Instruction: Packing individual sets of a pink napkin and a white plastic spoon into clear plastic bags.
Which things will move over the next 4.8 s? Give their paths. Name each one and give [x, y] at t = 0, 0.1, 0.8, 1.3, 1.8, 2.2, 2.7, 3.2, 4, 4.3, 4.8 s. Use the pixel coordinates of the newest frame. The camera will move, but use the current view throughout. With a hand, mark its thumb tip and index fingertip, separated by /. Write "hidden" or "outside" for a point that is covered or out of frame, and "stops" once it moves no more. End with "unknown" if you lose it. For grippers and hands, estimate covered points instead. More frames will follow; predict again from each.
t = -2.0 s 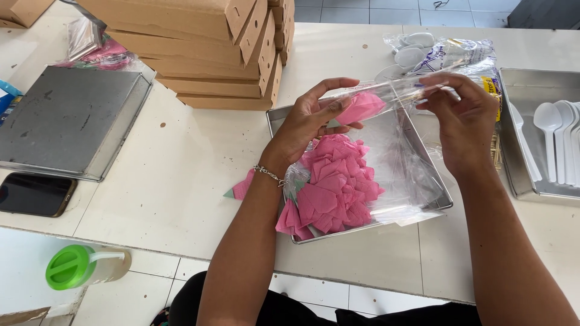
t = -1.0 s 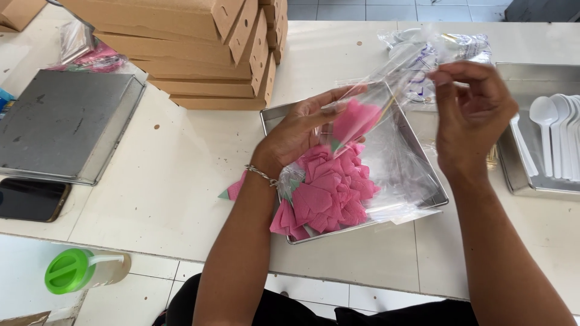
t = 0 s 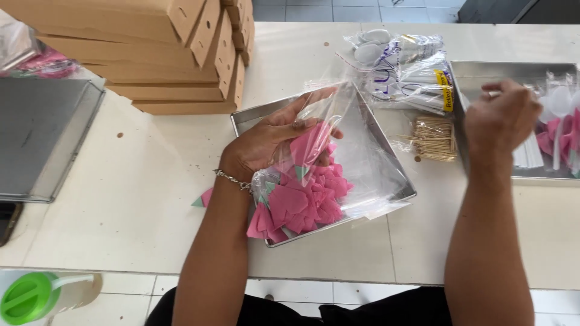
clear plastic bag: [322, 118] [318, 112] [294, 77] [298, 81] [300, 83] [301, 85] [317, 116] [332, 126] [323, 127] [320, 127] [317, 112]
folded pink napkin: [309, 148] [308, 141] [292, 115] [294, 118] [294, 120] [294, 121] [300, 147] [305, 156] [299, 155] [295, 155] [310, 137]
white plastic spoon: [495, 123] [495, 123] [495, 123] [495, 123] [496, 121] [493, 121] [475, 49] [419, 66] [332, 115] [312, 134] [314, 111]
wooden toothpick: hidden hidden [302, 80] [305, 82] [306, 84] [306, 85] [327, 119] hidden hidden hidden hidden
left hand: [314, 125]/[334, 92] [311, 118]/[331, 83] [291, 92]/[296, 54] [295, 94]/[303, 57] [297, 98]/[306, 62] [297, 98]/[306, 63] [311, 126]/[336, 86] [319, 138]/[344, 107] [316, 123]/[334, 102] [320, 121]/[338, 95] [314, 114]/[316, 80]
right hand: [490, 101]/[484, 87] [487, 107]/[486, 101] [476, 114]/[484, 117] [472, 121]/[485, 120] [474, 128]/[487, 124] [474, 124]/[484, 123] [457, 61]/[536, 12] [416, 65]/[480, 30] [375, 83]/[378, 75] [365, 90]/[349, 91] [349, 102]/[386, 59]

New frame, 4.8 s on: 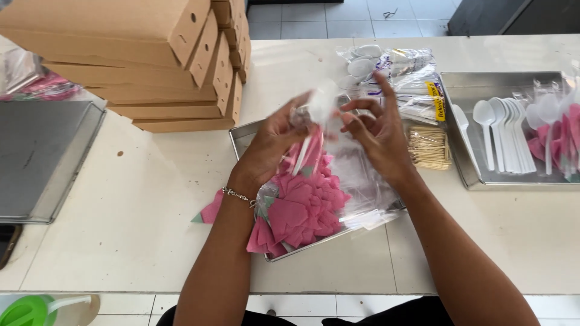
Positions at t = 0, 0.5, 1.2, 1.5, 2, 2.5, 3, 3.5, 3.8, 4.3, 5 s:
clear plastic bag: [314, 127] [318, 94] outside outside outside hidden hidden hidden hidden hidden hidden
folded pink napkin: [308, 151] [329, 121] outside outside outside hidden hidden hidden hidden hidden hidden
white plastic spoon: [311, 127] [317, 98] outside outside outside hidden hidden hidden hidden hidden hidden
clear plastic bag: hidden hidden hidden hidden hidden hidden [307, 123] [324, 130] [330, 128] [323, 123] [303, 107]
left hand: [311, 129]/[312, 96] [303, 122]/[307, 94] [296, 115]/[307, 90] [295, 114]/[304, 88] [286, 111]/[296, 86] [283, 108]/[290, 93] [275, 119]/[282, 114] [295, 118]/[300, 115] [306, 110]/[325, 123] [301, 108]/[307, 103] [283, 96]/[284, 90]
right hand: [345, 116]/[379, 75] [337, 134]/[334, 126] outside outside [481, 145]/[489, 145] [391, 130]/[393, 125] [320, 149]/[327, 128] [342, 129]/[336, 118] [335, 124]/[329, 113] [320, 135]/[327, 113] [326, 152]/[320, 142]

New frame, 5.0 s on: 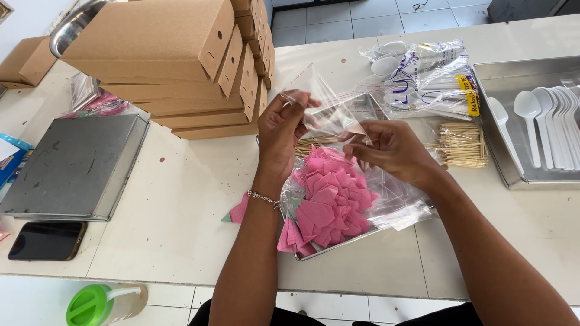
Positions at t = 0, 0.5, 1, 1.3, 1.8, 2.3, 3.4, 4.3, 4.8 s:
clear plastic bag: [324, 109] [305, 105] [309, 107] [313, 109] [307, 114] [330, 134] [320, 165] [321, 176] [322, 176]
folded pink napkin: [288, 236] [288, 236] [296, 242] [336, 156] [385, 107] [405, 98] [365, 132] [351, 142] [348, 142]
left hand: [305, 99]/[306, 93] [290, 98]/[293, 94] [293, 100]/[296, 95] [298, 100]/[301, 95] [296, 100]/[311, 87] [325, 129]/[322, 144] [343, 138]/[327, 154] [346, 142]/[316, 155] [346, 144]/[316, 155]
right hand: [348, 152]/[342, 141] [340, 160]/[337, 152] [288, 227]/[283, 236] [345, 163]/[334, 153] [379, 103]/[397, 88] [400, 94]/[404, 87] [365, 133]/[361, 104] [360, 141]/[356, 132] [363, 147]/[356, 136]

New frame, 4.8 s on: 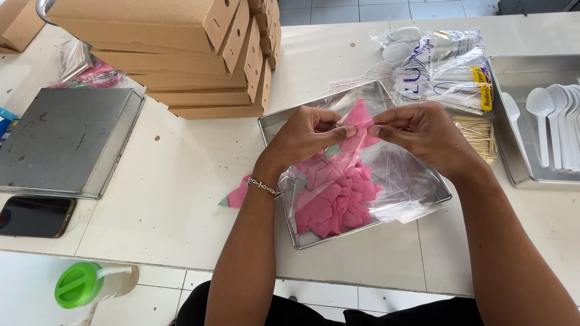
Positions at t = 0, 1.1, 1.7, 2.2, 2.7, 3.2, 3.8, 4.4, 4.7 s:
clear plastic bag: [328, 163] [312, 104] [335, 98] [338, 101] [343, 98] [342, 97] [335, 91] [335, 96] [330, 93]
folded pink napkin: [356, 129] [398, 102] [353, 118] [344, 110] [337, 102] [336, 97] [335, 93] [327, 96] [304, 78]
left hand: [357, 130]/[324, 141] [316, 80]/[306, 86] [347, 99]/[348, 96] [333, 94]/[331, 101] [342, 102]/[342, 114] [352, 114]/[349, 122] [339, 102]/[342, 112] [341, 107]/[343, 117] [323, 95]/[330, 87]
right hand: [374, 135]/[366, 123] [413, 92]/[417, 84] [369, 109]/[377, 102] [356, 120]/[349, 112] [345, 135]/[338, 104] [344, 139]/[340, 100] [343, 140]/[338, 109] [346, 138]/[343, 98] [352, 133]/[344, 110]

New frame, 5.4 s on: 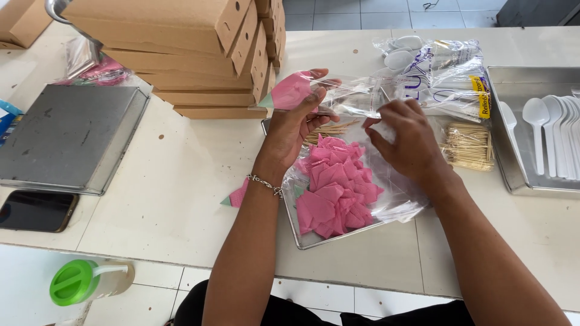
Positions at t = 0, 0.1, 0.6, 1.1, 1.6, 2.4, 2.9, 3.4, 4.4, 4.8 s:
clear plastic bag: [331, 95] [330, 95] [331, 98] [330, 97] [327, 96] [335, 99] [336, 98] [342, 105] [374, 125] [349, 115]
folded pink napkin: [290, 91] [289, 91] [291, 93] [292, 91] [288, 91] [300, 97] [300, 97] [309, 103] [356, 142] [348, 121]
wooden toothpick: hidden hidden hidden [384, 109] [396, 99] [367, 97] [348, 106] [328, 108] [369, 144] hidden
left hand: [325, 87]/[326, 78] [325, 88]/[326, 76] [326, 98]/[329, 88] [324, 97]/[328, 91] [323, 89]/[326, 75] [336, 98]/[341, 79] [334, 96]/[341, 78] [346, 108]/[355, 88] [354, 136]/[367, 101] [351, 120]/[364, 94]
right hand: [367, 131]/[371, 123] [363, 130]/[357, 122] [367, 138]/[358, 136] [390, 116]/[388, 112] [407, 96]/[423, 69] [386, 101]/[387, 98] [368, 118]/[363, 104] [357, 129]/[348, 113] [399, 109]/[397, 103] [467, 77]/[474, 67]

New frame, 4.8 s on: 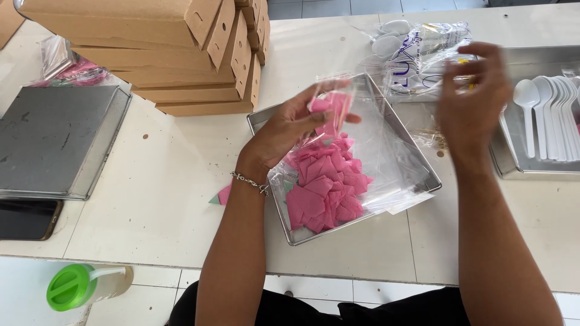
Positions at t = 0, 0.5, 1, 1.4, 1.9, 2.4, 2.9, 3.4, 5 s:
clear plastic bag: [331, 107] [313, 71] [318, 75] [329, 115] [348, 131] [350, 128] [344, 128] [338, 126] hidden
folded pink napkin: [330, 113] [314, 100] [318, 104] [327, 127] [333, 152] [332, 152] [329, 147] [318, 155] hidden
white plastic spoon: [527, 114] [525, 111] [536, 80] [453, 65] [448, 69] [387, 97] [357, 118] [335, 131] hidden
wooden toothpick: hidden hidden hidden hidden [347, 153] [328, 148] [325, 142] hidden hidden
left hand: [333, 112]/[346, 84] [316, 92]/[324, 68] [322, 95]/[331, 72] [332, 113]/[353, 89] [345, 143]/[367, 123] [338, 120]/[362, 115] [330, 112]/[348, 104] [329, 118]/[343, 104] [316, 88]/[325, 63]
right hand: [453, 62]/[459, 51] [509, 125]/[507, 118] [522, 76]/[542, 78] [452, 58]/[491, 18] [471, 45]/[512, 42] [418, 67]/[434, 58] [385, 85]/[396, 65] [373, 91]/[359, 85] unknown

